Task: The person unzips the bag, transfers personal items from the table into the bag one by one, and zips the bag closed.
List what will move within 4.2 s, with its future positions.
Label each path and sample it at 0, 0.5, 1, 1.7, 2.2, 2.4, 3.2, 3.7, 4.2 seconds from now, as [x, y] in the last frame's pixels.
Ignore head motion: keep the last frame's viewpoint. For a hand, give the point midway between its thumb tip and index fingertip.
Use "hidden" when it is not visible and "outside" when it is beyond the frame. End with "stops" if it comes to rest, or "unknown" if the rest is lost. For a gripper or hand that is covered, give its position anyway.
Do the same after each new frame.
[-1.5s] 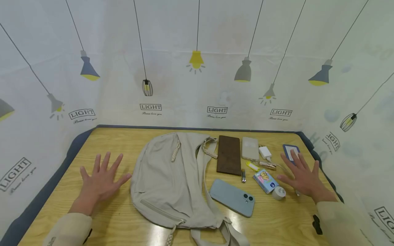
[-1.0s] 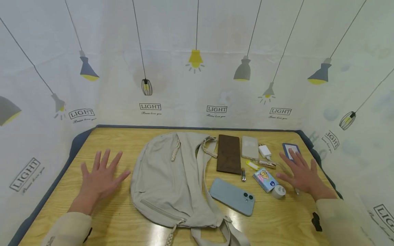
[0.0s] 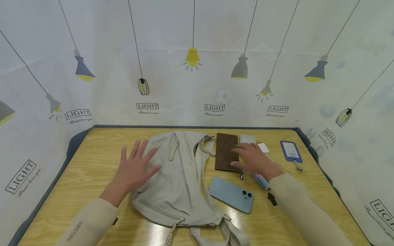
beige fabric shoulder bag: [171, 180] [171, 180] [172, 180] [164, 190] [160, 195] [159, 195] [160, 196] [162, 192] [162, 192]
left hand: [161, 156] [175, 151] [189, 147] [186, 158] [184, 154] [186, 149] [187, 145] [193, 136] [195, 140]
right hand: [231, 156] [216, 154] [211, 150] [207, 147] [204, 151] [201, 153] [201, 146] [200, 142] [198, 142]

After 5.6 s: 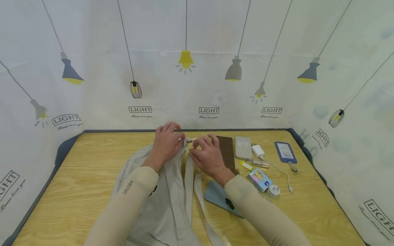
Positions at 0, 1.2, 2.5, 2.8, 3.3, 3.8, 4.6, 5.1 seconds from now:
beige fabric shoulder bag: [158, 197] [159, 197] [172, 196] [172, 196] [172, 197] [170, 189] [164, 181] [164, 178]
left hand: [185, 138] [186, 136] [183, 140] [186, 148] [181, 154] [182, 142] [175, 130] [176, 128]
right hand: [192, 151] [192, 154] [190, 162] [191, 162] [191, 163] [190, 162] [188, 169] [191, 174]

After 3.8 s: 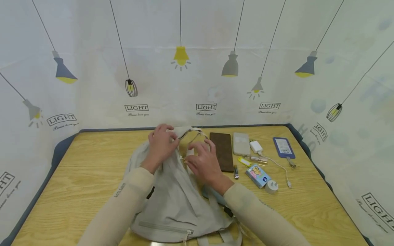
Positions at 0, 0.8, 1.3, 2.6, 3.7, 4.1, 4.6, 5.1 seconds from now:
beige fabric shoulder bag: [167, 187] [162, 179] [162, 176] [158, 167] [157, 168] [156, 169] [157, 173] [159, 174]
left hand: [179, 139] [172, 128] [172, 126] [165, 120] [168, 125] [169, 126] [172, 131] [179, 154]
right hand: [187, 159] [185, 167] [188, 172] [197, 188] [182, 158] [177, 161] [177, 164] [181, 163]

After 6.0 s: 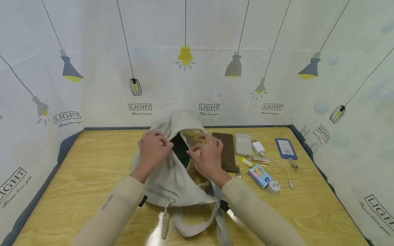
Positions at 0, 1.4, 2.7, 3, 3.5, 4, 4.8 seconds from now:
beige fabric shoulder bag: [169, 165] [170, 150] [163, 162] [163, 161] [164, 158] [167, 161] [153, 171]
left hand: [170, 145] [133, 132] [132, 134] [131, 140] [123, 142] [135, 136] [143, 141]
right hand: [191, 151] [206, 139] [193, 144] [195, 138] [208, 138] [197, 144] [189, 154]

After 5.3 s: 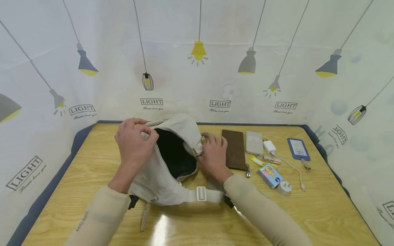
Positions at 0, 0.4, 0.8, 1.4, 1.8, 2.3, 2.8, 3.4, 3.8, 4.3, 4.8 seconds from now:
beige fabric shoulder bag: [164, 163] [161, 168] [161, 167] [164, 166] [168, 162] [170, 164] [163, 166] [158, 164] [156, 164] stops
brown leather long wallet: [234, 149] [234, 149] [234, 149] [234, 149] [234, 149] [234, 149] [234, 149] [234, 149] [234, 149] [226, 150] [225, 150]
left hand: [154, 135] [151, 137] [155, 135] [152, 137] [148, 144] [157, 138] [160, 136] [153, 135] [152, 135] stops
right hand: [201, 150] [200, 147] [196, 157] [199, 156] [205, 144] [205, 145] [207, 146] [236, 142] [238, 155] [232, 155] [230, 154]

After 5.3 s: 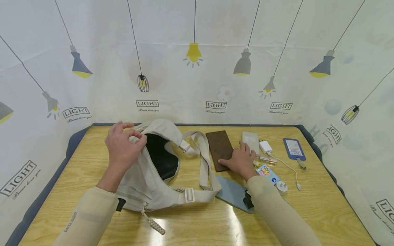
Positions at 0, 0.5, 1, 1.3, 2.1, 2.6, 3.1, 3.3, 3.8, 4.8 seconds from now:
beige fabric shoulder bag: [147, 168] [146, 169] [147, 169] [147, 169] [147, 169] [156, 167] [161, 169] [161, 167] [161, 167] [158, 170]
brown leather long wallet: [220, 150] [222, 152] [219, 151] [218, 151] [215, 147] [199, 159] [195, 151] [194, 147] [188, 157] [175, 167]
left hand: [145, 138] [145, 138] [146, 138] [146, 139] [148, 138] [159, 136] [172, 138] [172, 137] [166, 134] [167, 136]
right hand: [226, 158] [229, 156] [226, 149] [225, 148] [225, 141] [208, 150] [204, 141] [204, 138] [198, 148] [186, 160]

